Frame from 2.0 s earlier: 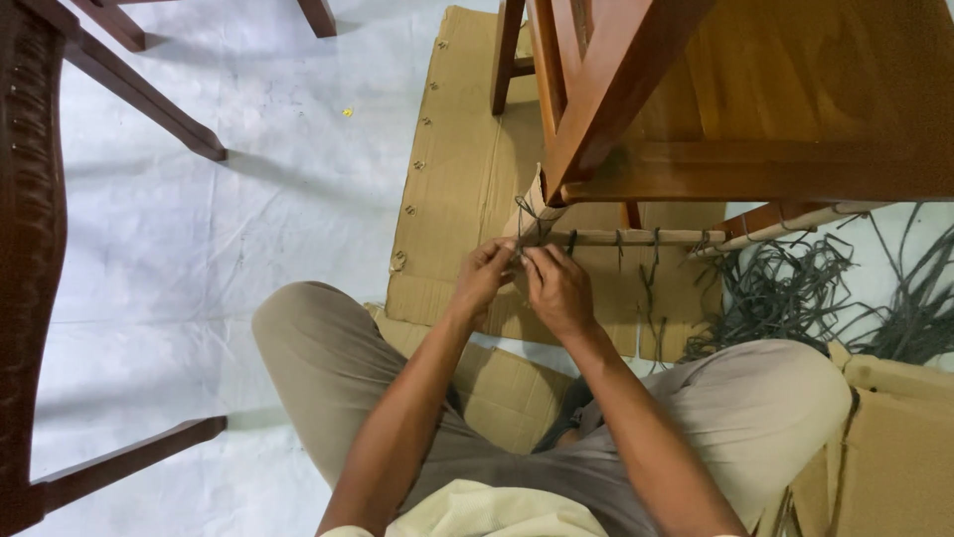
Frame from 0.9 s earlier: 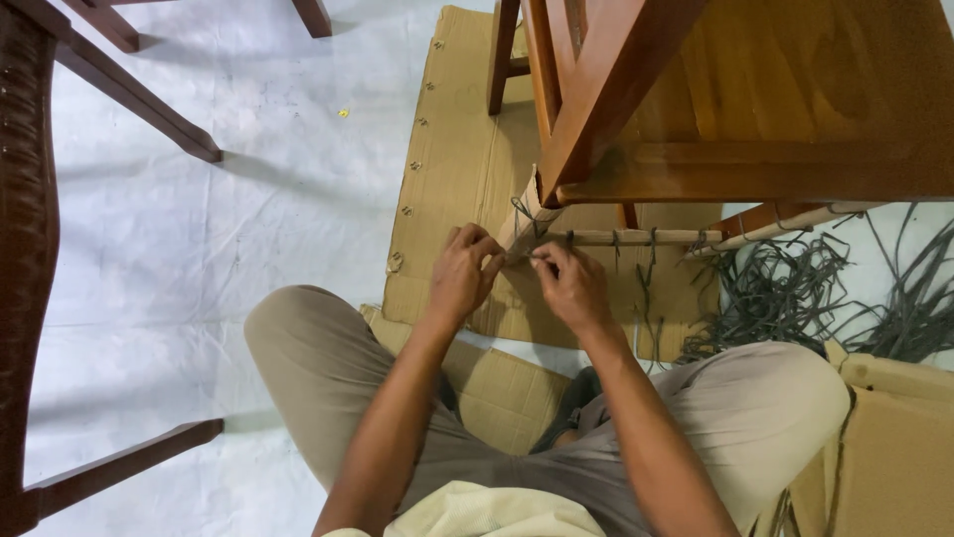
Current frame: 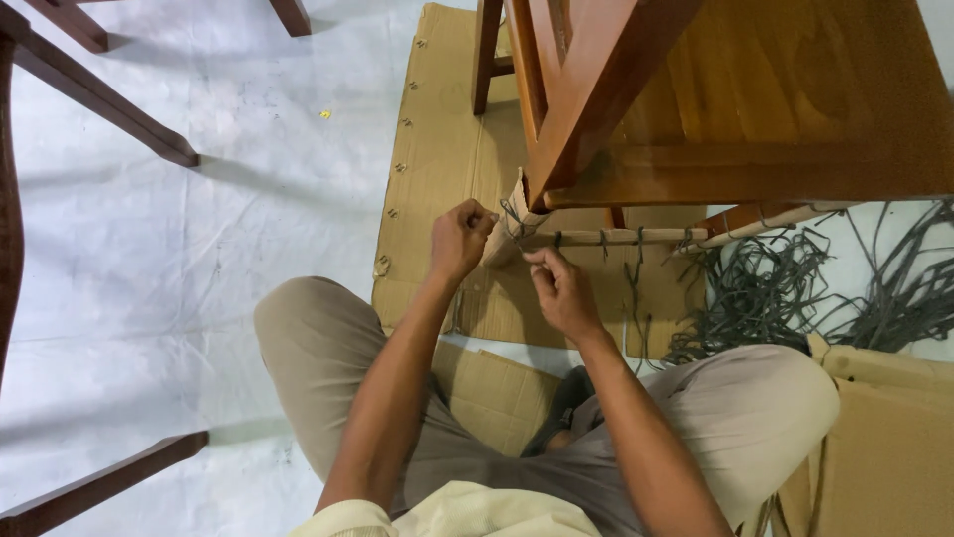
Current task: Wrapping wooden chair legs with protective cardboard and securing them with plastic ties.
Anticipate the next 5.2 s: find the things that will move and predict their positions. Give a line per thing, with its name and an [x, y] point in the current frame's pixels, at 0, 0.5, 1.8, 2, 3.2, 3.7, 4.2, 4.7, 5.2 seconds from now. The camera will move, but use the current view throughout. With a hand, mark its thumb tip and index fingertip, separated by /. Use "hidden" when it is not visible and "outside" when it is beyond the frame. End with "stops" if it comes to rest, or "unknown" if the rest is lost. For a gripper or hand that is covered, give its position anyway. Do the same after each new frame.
left hand: [493, 215]/[487, 220] [491, 267]/[493, 259] [499, 238]/[502, 246] [501, 237]/[502, 248] [496, 240]/[502, 245] [503, 240]/[512, 249] [501, 238]/[506, 244] [502, 248]/[492, 227] [532, 269]/[521, 250]
right hand: [533, 267]/[527, 257] [515, 261]/[508, 243] [515, 251]/[518, 247] [514, 251]/[519, 248] [520, 263]/[523, 260] [542, 247]/[540, 247] [557, 241]/[554, 239] [613, 225]/[597, 209] [598, 261]/[587, 258]

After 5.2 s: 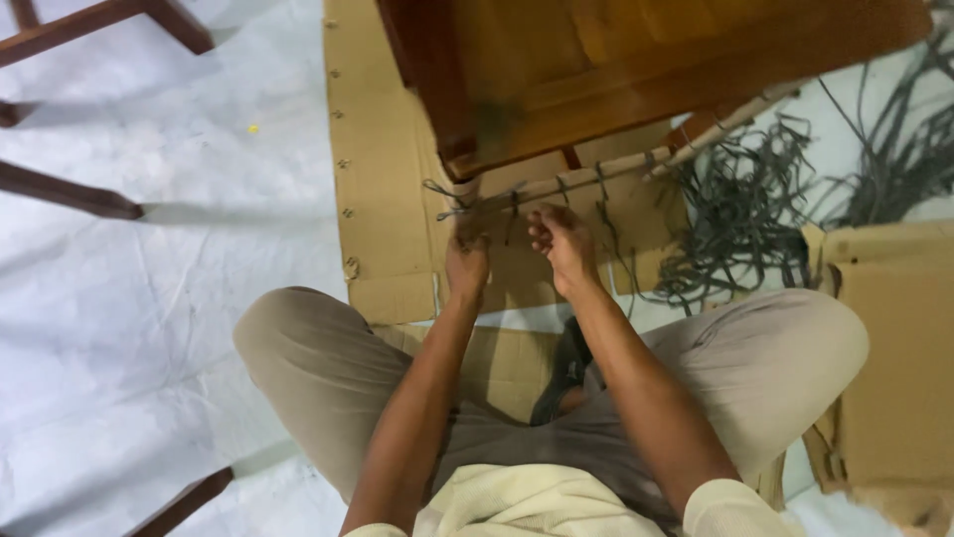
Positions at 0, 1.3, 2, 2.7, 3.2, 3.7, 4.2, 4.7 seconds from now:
dark plastic tie: [616, 249] [565, 263] [540, 258] [536, 235] [530, 223] [535, 185] hidden hidden
left hand: [484, 235]/[471, 218] [562, 261]/[556, 264] [537, 245]/[537, 264] [510, 230]/[506, 217] [504, 227]/[504, 232] [459, 223]/[438, 190] [461, 225]/[430, 151] [458, 228]/[429, 159]
right hand: [549, 211]/[540, 210] [572, 263]/[568, 260] [545, 264]/[541, 274] [551, 223]/[549, 230] [546, 220]/[545, 224] [577, 171]/[570, 165] [489, 186]/[474, 158] [500, 196]/[483, 170]

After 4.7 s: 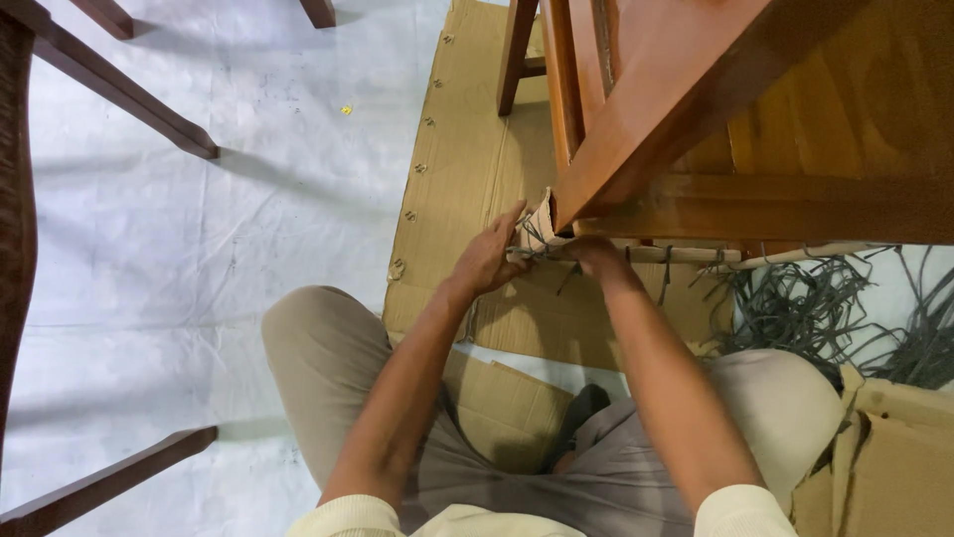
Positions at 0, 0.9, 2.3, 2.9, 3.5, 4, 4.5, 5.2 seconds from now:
dark plastic tie: hidden [532, 269] [509, 302] [515, 287] [511, 283] [517, 274] [510, 281] [515, 271]
left hand: [524, 271]/[519, 199] [521, 263]/[507, 259] [513, 286]/[511, 292] [507, 291]/[509, 285] [504, 283]/[504, 273] [510, 274]/[515, 276] [500, 286]/[508, 267] [499, 264]/[489, 266]
right hand: [565, 248]/[554, 218] [543, 275]/[540, 272] [508, 311]/[506, 304] [522, 279]/[526, 278] [519, 293]/[517, 284] [521, 283]/[523, 280] [517, 283]/[517, 278] [527, 280]/[532, 279]

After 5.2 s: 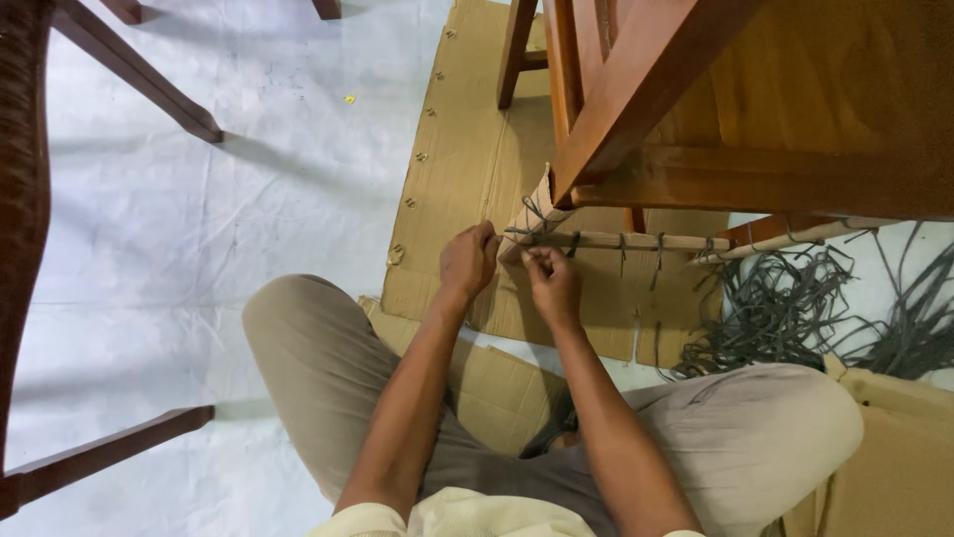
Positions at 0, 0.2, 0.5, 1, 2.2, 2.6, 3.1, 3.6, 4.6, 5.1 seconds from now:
left hand: [500, 237]/[490, 240] [502, 232]/[494, 235] [508, 222]/[502, 226] [504, 231]/[505, 222] [512, 241]/[506, 244] [514, 238]/[513, 248] [516, 242]/[513, 247] [516, 249]/[517, 247] [512, 232]/[514, 228] [522, 253]/[522, 254]
right hand: [526, 255]/[531, 255] [531, 255]/[533, 255] [536, 258]/[535, 254] [542, 259]/[539, 255] [522, 260]/[520, 250] [525, 253]/[520, 253] [521, 258]/[520, 251] [524, 257]/[520, 253] [533, 279]/[534, 281] [529, 280]/[533, 282]

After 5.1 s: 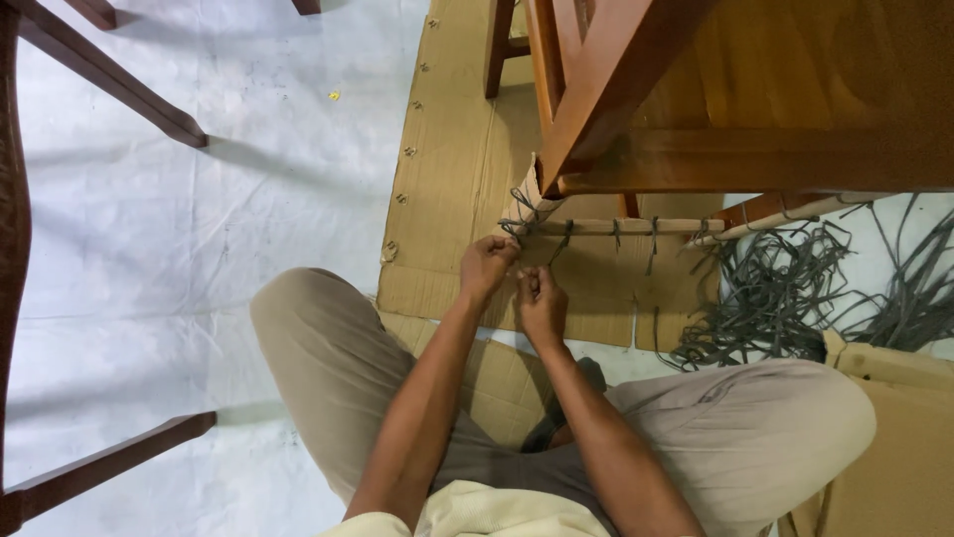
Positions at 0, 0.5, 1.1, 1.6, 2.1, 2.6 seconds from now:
dark plastic tie: [516, 242] [516, 245] [515, 271] [514, 272] [528, 258] [528, 258]
left hand: [513, 247]/[513, 248] [512, 241]/[509, 243] [497, 240]/[495, 210] [508, 240]/[516, 218] [519, 239]/[509, 224] [574, 292]/[573, 281]
right hand: [521, 274]/[525, 275] [516, 280]/[520, 283] [525, 317]/[530, 314] [535, 333]/[537, 327] [585, 322]/[587, 319] [653, 354]/[660, 347]

